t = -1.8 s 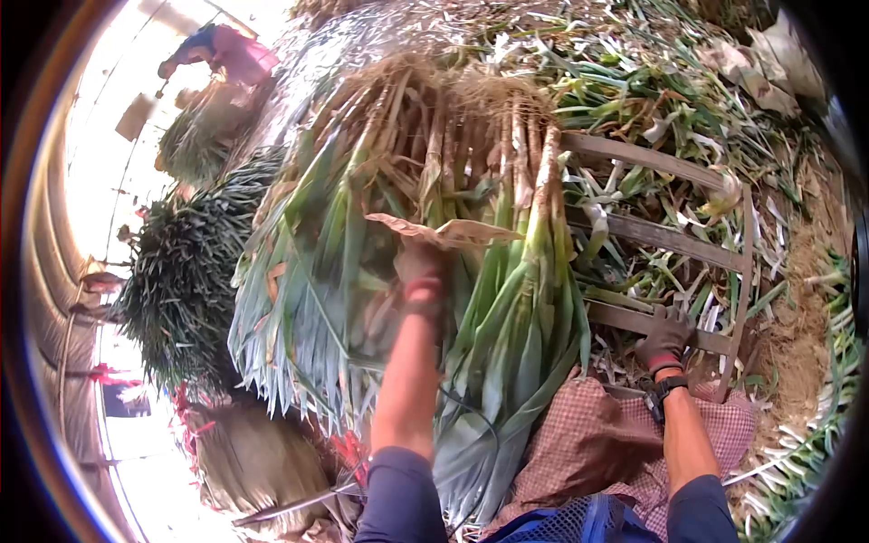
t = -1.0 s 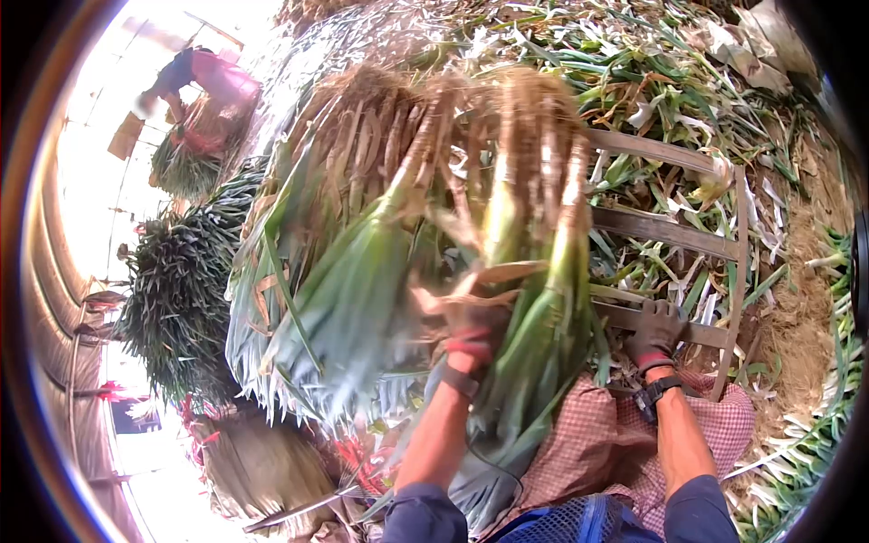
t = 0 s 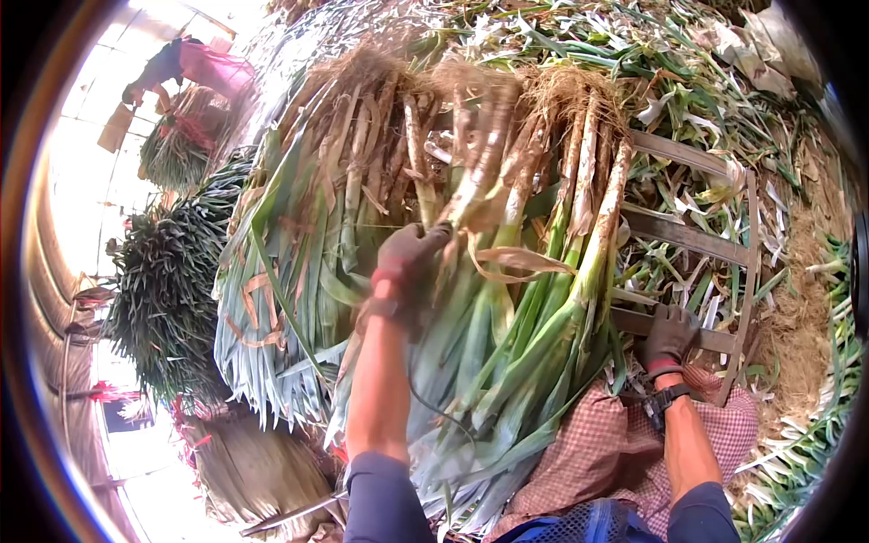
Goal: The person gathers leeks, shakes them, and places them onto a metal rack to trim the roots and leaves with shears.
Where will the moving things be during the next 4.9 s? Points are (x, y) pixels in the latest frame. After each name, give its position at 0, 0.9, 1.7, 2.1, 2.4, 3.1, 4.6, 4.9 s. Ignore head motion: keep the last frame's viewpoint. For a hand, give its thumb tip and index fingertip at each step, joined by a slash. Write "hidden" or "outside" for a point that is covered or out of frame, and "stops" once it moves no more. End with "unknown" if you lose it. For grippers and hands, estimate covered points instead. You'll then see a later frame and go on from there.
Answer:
bunch of unpeeled leeks: (516, 271) (541, 296) (531, 292) (520, 290) (520, 290) (518, 288) (528, 316) (563, 307)
left hand: (440, 222)/(421, 231) (510, 261)/(493, 259) (462, 259)/(429, 239) (422, 257)/(391, 230) (368, 217)/(344, 201) (404, 205)/(367, 201) (478, 296)/(436, 262) (575, 426)/(554, 384)
right hand: (659, 318)/(660, 305) (658, 314)/(658, 314) (660, 307)/(660, 314) (660, 310)/(661, 316) (659, 312)/(660, 315) (660, 311)/(659, 313) (652, 313)/(652, 308) (719, 371)/(725, 350)

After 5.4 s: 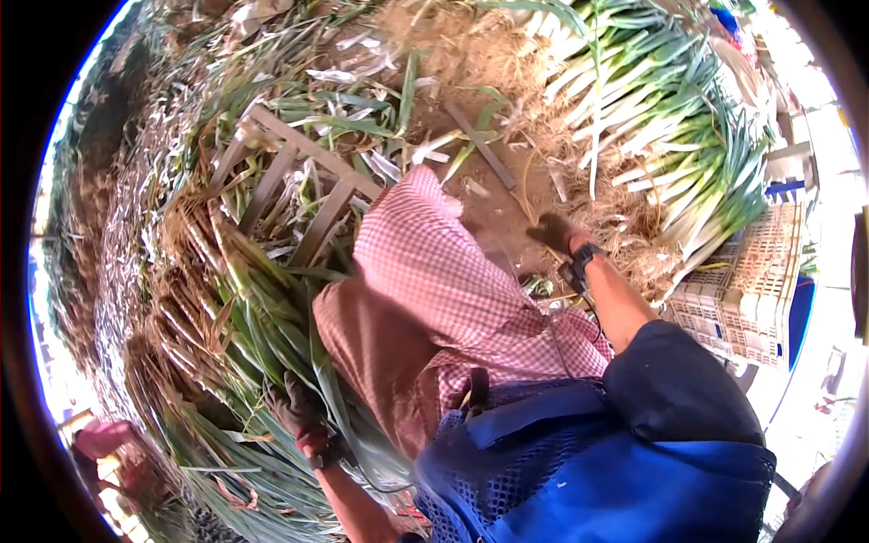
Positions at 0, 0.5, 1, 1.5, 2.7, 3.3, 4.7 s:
black air gun with metal nozzle: hidden hidden hidden (565, 289) (523, 295) (550, 292) (311, 356)
yellow air hose: (527, 201) (527, 201) (527, 201) (527, 201) (527, 201) (550, 214) hidden
left hand: (288, 371)/(271, 368) (284, 373)/(274, 376) (295, 385)/(274, 377) (286, 391)/(271, 377) (297, 415)/(280, 404) (289, 396)/(272, 388) (272, 348)/(298, 331)
right hand: (529, 228)/(534, 220) (487, 265)/(485, 263) (566, 248)/(564, 248) (576, 290)/(572, 290) (521, 269)/(519, 263) (570, 286)/(571, 283) (377, 370)/(297, 291)

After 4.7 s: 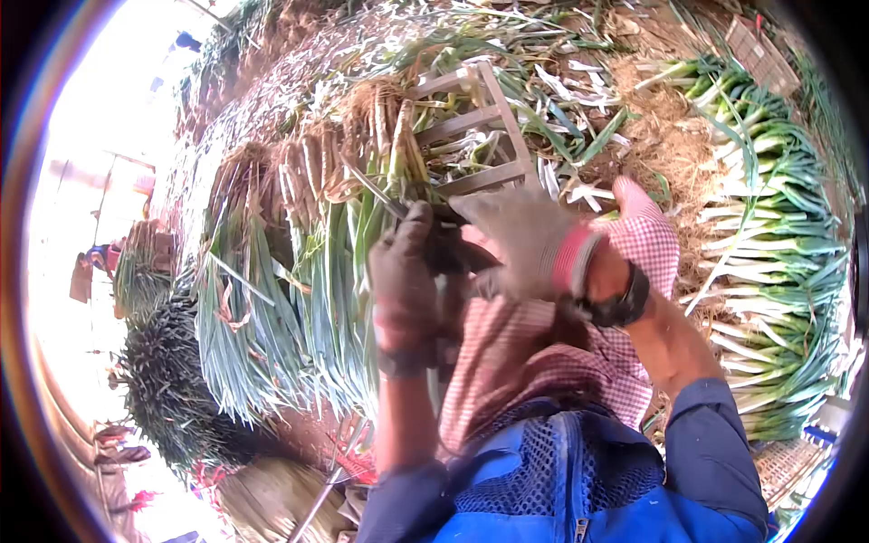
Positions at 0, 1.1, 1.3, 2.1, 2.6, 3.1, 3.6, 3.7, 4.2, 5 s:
black air gun with metal nozzle: (434, 238) (413, 179) (415, 149) (478, 203) (468, 193) (408, 176) (397, 127) (396, 125) (454, 195) (468, 196)
long leek: (411, 190) (389, 175) (392, 171) (443, 207) (488, 255) (494, 246) stops
long leek: hidden (381, 166) (381, 166) (381, 166) (381, 166) (383, 172) (383, 182) (384, 184) (396, 185) (453, 199)
left hand: (421, 207)/(444, 214) (396, 190)/(379, 181) (399, 190)/(385, 181) (454, 226)/(440, 225) (462, 214)/(457, 212) (396, 178)/(381, 180) (393, 196)/(389, 193) (394, 201)/(390, 197) (404, 204)/(403, 197) (449, 209)/(448, 210)
right hand: (471, 279)/(464, 191) (424, 204)/(432, 167) (420, 167)/(431, 137) (491, 235)/(491, 187) (482, 225)/(483, 171) (424, 197)/(423, 161) (405, 145)/(409, 117) (406, 146)/(409, 117) (471, 225)/(469, 175) (475, 230)/(486, 185)

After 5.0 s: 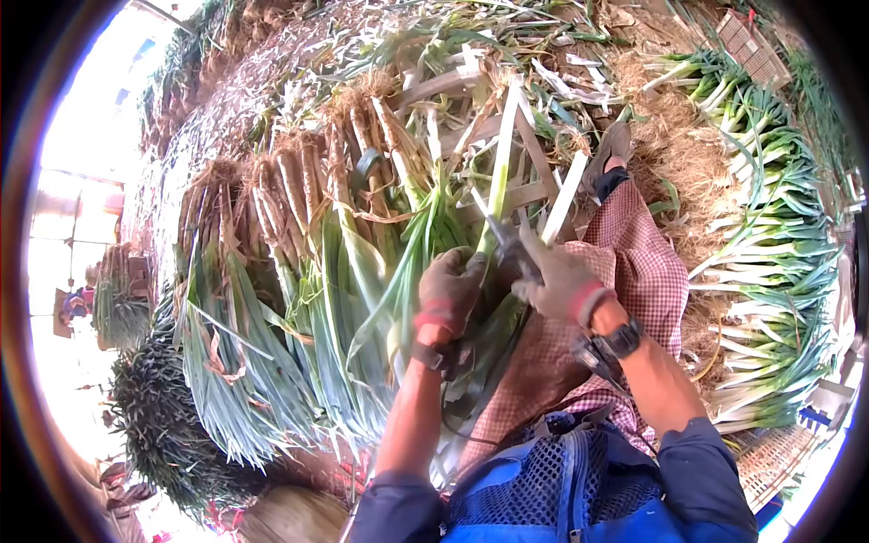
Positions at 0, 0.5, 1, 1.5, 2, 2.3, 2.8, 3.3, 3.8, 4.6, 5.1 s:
black air gun with metal nozzle: (505, 242) (487, 206) (468, 224) (486, 228) (472, 228) (471, 225) (476, 194) (493, 134) (496, 237) (497, 238) (476, 229)
yellow air hose: (709, 360) (701, 337) (701, 324) (703, 321) (701, 313) (703, 317) (700, 319) (707, 318) (713, 332) (716, 343) hidden
long leek: (486, 244) (485, 225) stops
slender leek: (437, 197) (423, 193) (415, 173) (422, 164) (410, 165) (421, 176) (423, 188) (435, 183) (426, 190) (424, 181) (472, 261)
left hand: (479, 253)/(474, 251) (443, 220)/(428, 207) (421, 187)/(402, 185) (256, 132)/(271, 125) (409, 174)/(392, 167) (412, 189)/(401, 191) (416, 192)/(410, 194) (422, 200)/(417, 206) (429, 201)/(415, 214) (397, 163)/(385, 162) (460, 283)/(455, 264)
right hand: (519, 286)/(525, 227) (497, 243)/(507, 195) (488, 254)/(494, 203) (496, 266)/(506, 210) (486, 258)/(491, 205) (482, 258)/(489, 208) (478, 225)/(493, 183) (501, 158)/(507, 129) (510, 273)/(513, 214) (510, 282)/(518, 226) (500, 267)/(492, 211)

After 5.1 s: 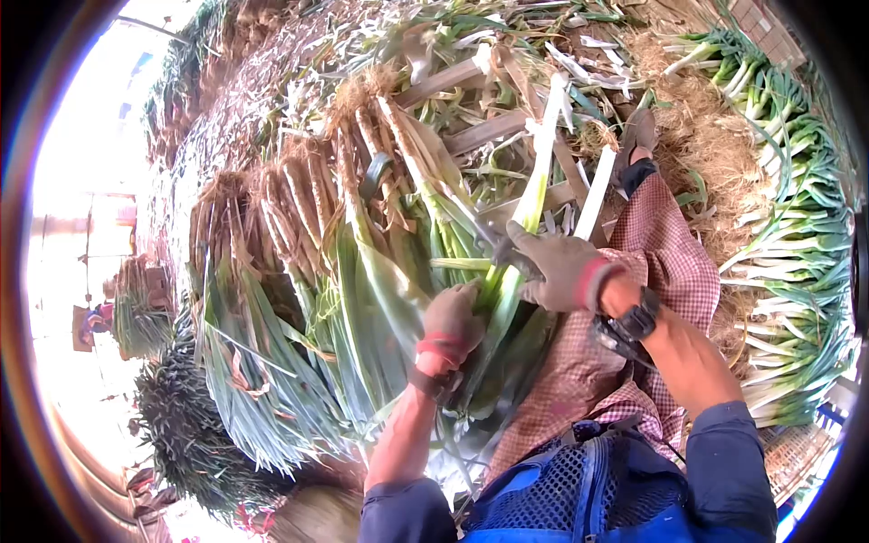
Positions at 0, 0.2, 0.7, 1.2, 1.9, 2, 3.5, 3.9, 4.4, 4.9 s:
black air gun with metal nozzle: (502, 247) (482, 246) (429, 158) (427, 144) (558, 268) (565, 276) (570, 276) (564, 278) (549, 203) outside
yellow air hose: hidden hidden hidden hidden hidden hidden hidden (759, 362) (763, 356) (739, 265)
slender leek: (497, 271) (494, 270) (515, 254) stops
long leek: (441, 217) (441, 217) (409, 202) (420, 192) (486, 231) (498, 237) (514, 244) (512, 241) (517, 238) (503, 235)
left hand: (486, 300)/(480, 279) (476, 289)/(470, 269) (456, 225)/(428, 215) (458, 223)/(435, 217) (503, 245)/(487, 242) (506, 247)/(491, 244) (513, 258)/(494, 258) (505, 248)/(489, 252) (508, 247)/(489, 249) (497, 247)/(486, 246)
right hand: (529, 290)/(518, 225) (509, 274)/(491, 223) (457, 179)/(443, 138) (457, 164)/(442, 130) (589, 309)/(574, 246) (599, 314)/(583, 250) (601, 307)/(586, 244) (591, 327)/(583, 260) (573, 239)/(566, 192) (596, 46)/(594, 7)

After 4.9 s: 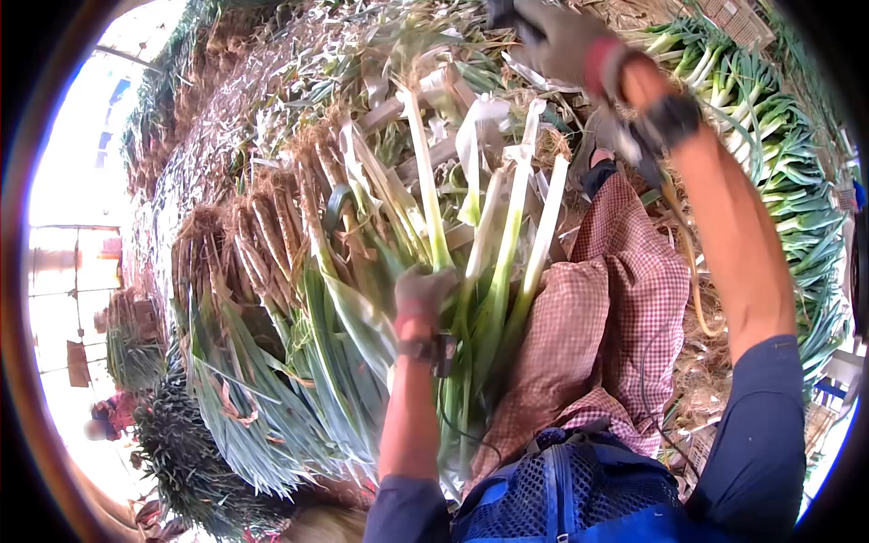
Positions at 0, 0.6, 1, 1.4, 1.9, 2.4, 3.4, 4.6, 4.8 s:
black air gun with metal nozzle: (502, 14) (468, 265) (477, 272) (467, 243) (389, 167) (480, 218) (500, 297) (497, 299) (505, 277)
yellow air hose: (693, 271) hidden hidden hidden hidden hidden (725, 343) (711, 360) (700, 358)
long leek: (443, 265) (465, 239) stops
long leek: (421, 238) (419, 245) (415, 228) (444, 244) (445, 241) (437, 239) (394, 242) (472, 263) (472, 263)
slender leek: hidden (366, 219) (366, 219) (366, 219) (366, 219) (366, 219) hidden (416, 256) (403, 246)
left hand: (451, 270)/(442, 269) (423, 248)/(408, 250) (417, 230)/(406, 236) (451, 245)/(444, 246) (455, 244)/(442, 243) (443, 240)/(435, 236) (348, 138)/(345, 136) (445, 267)/(429, 275) (435, 257)/(431, 263)
right hand: (517, 63)/(518, 19) (500, 305)/(482, 244) (507, 307)/(492, 244) (497, 276)/(481, 219) (413, 179)/(398, 149) (504, 255)/(495, 200) (540, 340)/(514, 274) (526, 343)/(510, 275) (527, 323)/(519, 254)

